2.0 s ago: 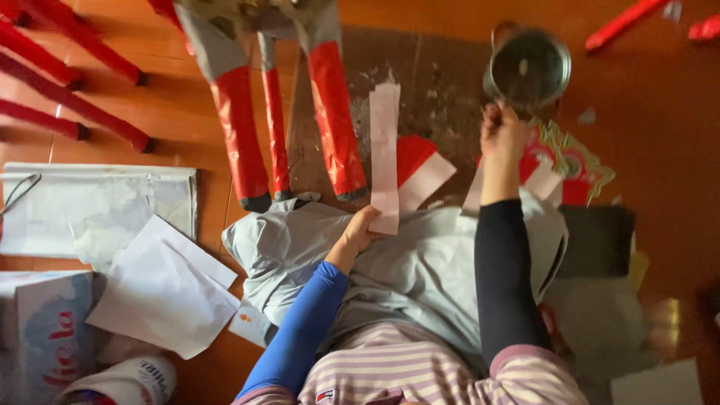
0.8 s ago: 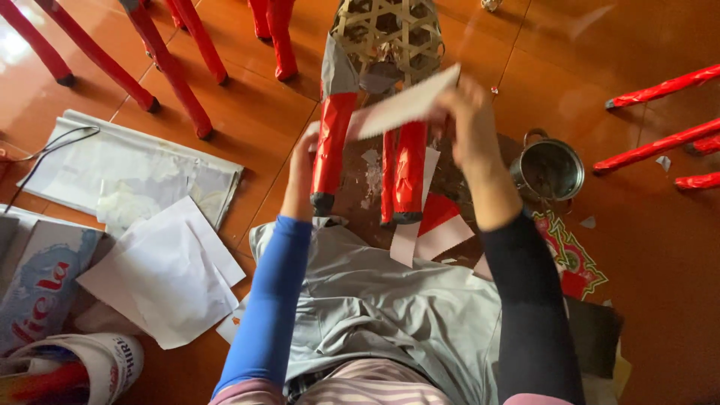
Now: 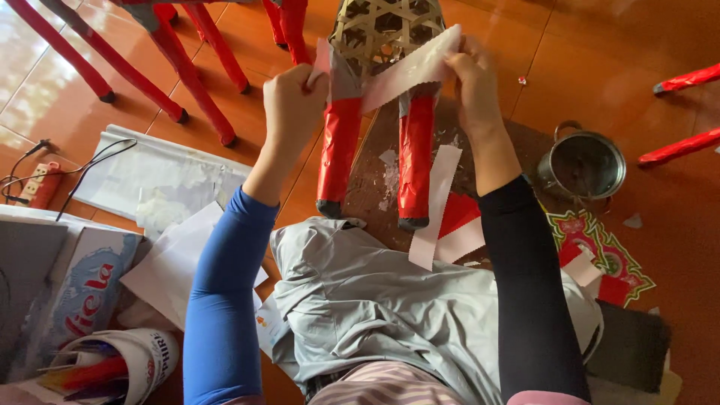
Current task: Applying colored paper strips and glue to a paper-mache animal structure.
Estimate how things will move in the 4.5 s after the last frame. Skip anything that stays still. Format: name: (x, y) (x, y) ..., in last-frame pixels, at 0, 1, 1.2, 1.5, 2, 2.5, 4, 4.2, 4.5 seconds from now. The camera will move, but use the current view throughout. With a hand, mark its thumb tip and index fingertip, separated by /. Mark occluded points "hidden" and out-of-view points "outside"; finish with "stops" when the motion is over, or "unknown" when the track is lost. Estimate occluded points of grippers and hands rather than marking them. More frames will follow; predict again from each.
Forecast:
long red paper strip with white back: (388, 81) (394, 86) (396, 85) (394, 82) (355, 54) (351, 55) (347, 68) (347, 72) (341, 71)
left hand: (322, 74)/(313, 91) (365, 83)/(370, 68) (368, 81)/(363, 80) (364, 87)/(361, 84) (365, 66)/(354, 49) (327, 45)/(334, 51) (318, 52)/(325, 38) (322, 52)/(332, 42) (316, 29)/(328, 31)
right hand: (451, 54)/(442, 51) (440, 74)/(439, 85) (441, 75)/(438, 85) (430, 66)/(426, 77) (358, 11)/(363, 28) (379, 76)/(378, 51) (372, 68)/(364, 67) (373, 65)/(364, 67) (367, 56)/(355, 65)

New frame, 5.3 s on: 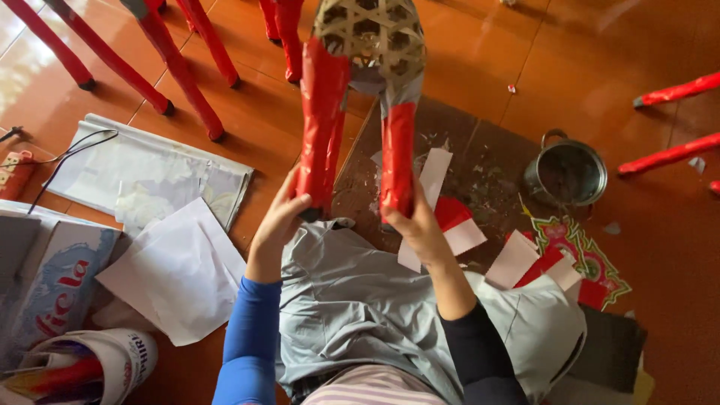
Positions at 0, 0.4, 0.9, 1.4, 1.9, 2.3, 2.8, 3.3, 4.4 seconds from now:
bamboo animal frame with red legs: (362, 84) (360, 119) (389, 95) stops
long red paper strip with white back: (429, 191) (429, 191) (429, 191) (429, 191) (432, 205) (426, 208) (421, 205) (420, 225) (425, 212)
thin glue brush: hidden hidden hidden (568, 189) (544, 198) (460, 196) (444, 205) (429, 286) (458, 184)
left hand: (310, 198)/(308, 162) (280, 180)/(306, 163) (405, 244)/(401, 240) (407, 247)/(395, 244) (404, 254)/(403, 248) (401, 255)/(406, 245) (401, 258)/(404, 259) (402, 254)/(410, 253) (400, 255)/(410, 257)
right hand: (389, 205)/(407, 162) (408, 218)/(422, 173) (529, 199)/(530, 192) (552, 220)/(563, 208) (528, 223)/(519, 224) (479, 227)/(477, 215) (449, 234)/(447, 214) (440, 332)/(439, 317) (456, 219)/(458, 199)

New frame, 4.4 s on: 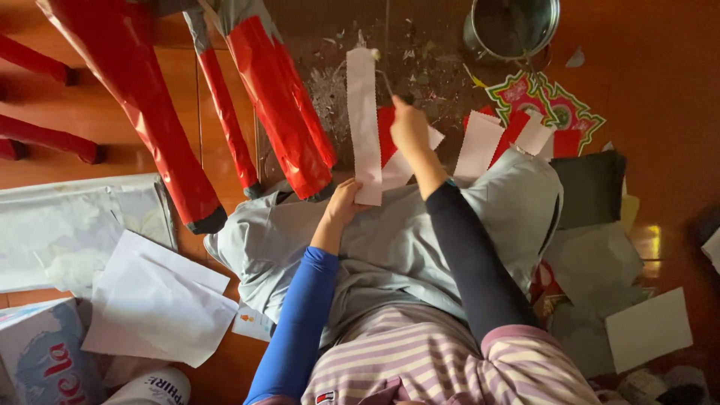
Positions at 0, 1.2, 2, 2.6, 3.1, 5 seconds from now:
bamboo animal frame with red legs: (191, 73) (203, 33) (252, 67) (271, 83) stops
long red paper strip with white back: (364, 126) (414, 172) (347, 125) (352, 119) (390, 122) (499, 228)
shorter red paper strip with white back: (405, 161) (405, 161) (405, 161) (405, 161) (405, 161) (423, 148)
thin glue brush: (385, 79) (501, 100) (501, 100) hidden hidden hidden
left hand: (360, 181)/(371, 178) (282, 139)/(322, 131) (279, 174)/(334, 165) (304, 107)/(328, 101) (314, 123)/(330, 113) (393, 171)/(383, 164)
right hand: (402, 117)/(395, 93) (449, 170)/(446, 156) (372, 113)/(362, 97) (434, 99)/(423, 94) (490, 106)/(484, 107) unknown

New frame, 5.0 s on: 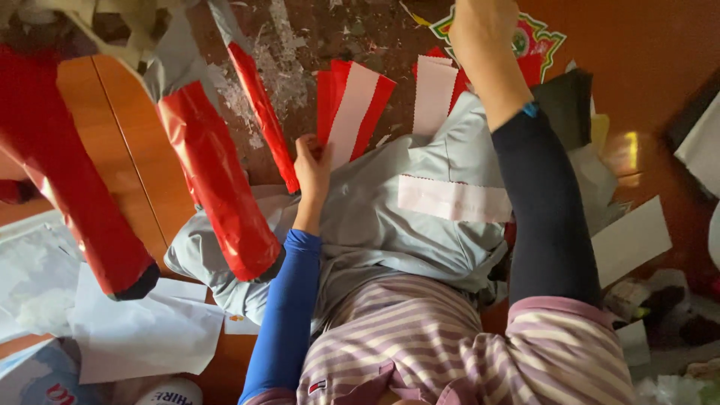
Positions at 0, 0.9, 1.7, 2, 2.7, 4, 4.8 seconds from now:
shorter red paper strip with white back: (350, 113) (302, 123) (287, 114) (283, 117) (310, 119) (334, 131) (313, 114)
thin glue brush: hidden (320, 101) (347, 176) (344, 127) (419, 7) hidden hidden
stack of red paper strips: (371, 107) (371, 107) (371, 107) (371, 107) (371, 107) (348, 127) (359, 103)
left hand: (327, 144)/(314, 138) (322, 145)/(324, 135) (319, 163)/(328, 158) (317, 148)/(326, 141) (325, 155)/(328, 148) (329, 156)/(326, 144) (332, 146)/(323, 134)

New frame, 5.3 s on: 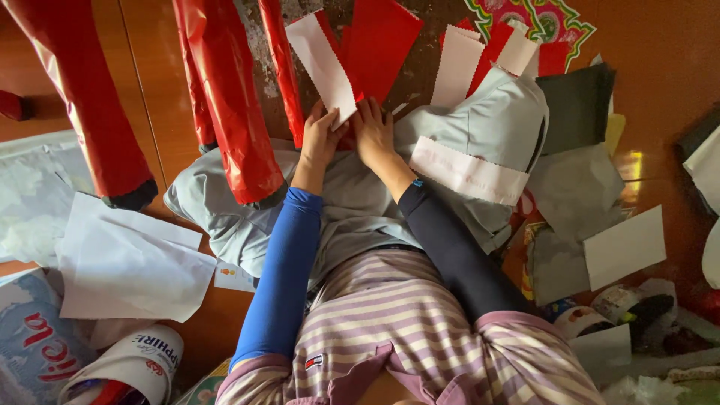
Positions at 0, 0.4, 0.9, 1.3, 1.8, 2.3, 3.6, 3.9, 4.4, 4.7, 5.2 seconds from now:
shorter red paper strip with white back: (321, 68) (322, 67) (323, 70) (313, 64) (333, 88) (316, 52) outside outside outside outside outside
stack of red paper strips: (379, 51) (380, 48) (380, 31) (375, 50) (362, 32) stops
small red and white paper piece: (330, 39) (335, 39) (335, 37) (329, 38) hidden hidden (192, 7) hidden hidden hidden hidden
left hand: (334, 109)/(331, 93) (332, 107)/(329, 91) (335, 110)/(331, 92) (314, 105)/(316, 95) (326, 110)/(329, 91) (314, 79)/(302, 55) outside outside outside outside outside
right hand: (351, 135)/(352, 106) (358, 119)/(354, 100) (362, 116)/(362, 90) (366, 112)/(367, 107) (364, 91)/(366, 72) (350, 85)/(341, 65) outside outside outside outside outside

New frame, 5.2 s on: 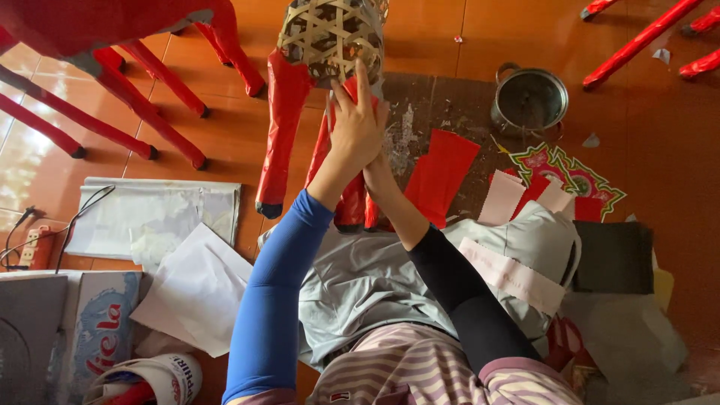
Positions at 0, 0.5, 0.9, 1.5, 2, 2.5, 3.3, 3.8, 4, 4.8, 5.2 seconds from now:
bamboo animal frame with red legs: (326, 90) (326, 90) (329, 96) (333, 107) (341, 140) stops
long red paper strip with white back: (512, 276) (512, 276) (512, 276) (512, 276) (512, 276) (497, 229) (368, 177) (369, 143) (370, 133) (376, 126) (352, 119)
shorter red paper strip with white back: (354, 92) (361, 106) (362, 107) (362, 115) hidden hidden hidden hidden hidden hidden hidden
left hand: (384, 103)/(353, 63) (360, 126)/(330, 90) (373, 197)/(341, 154) (370, 209)/(340, 174) (359, 245)/(367, 238) (447, 300)/(456, 288) (348, 178)/(367, 174) (338, 141)/(350, 134) (349, 133)/(356, 129) (360, 117)/(356, 108) (349, 117)/(359, 108)
right hand: (360, 143)/(364, 118) (387, 108)/(407, 91) (381, 96)/(399, 72) (376, 90)/(410, 68) (506, 211)/(513, 212) (486, 262)/(494, 259) (389, 208)/(387, 195) (410, 146)/(403, 154) (406, 142)/(397, 166) (398, 130)/(401, 115) (385, 139)/(382, 110)

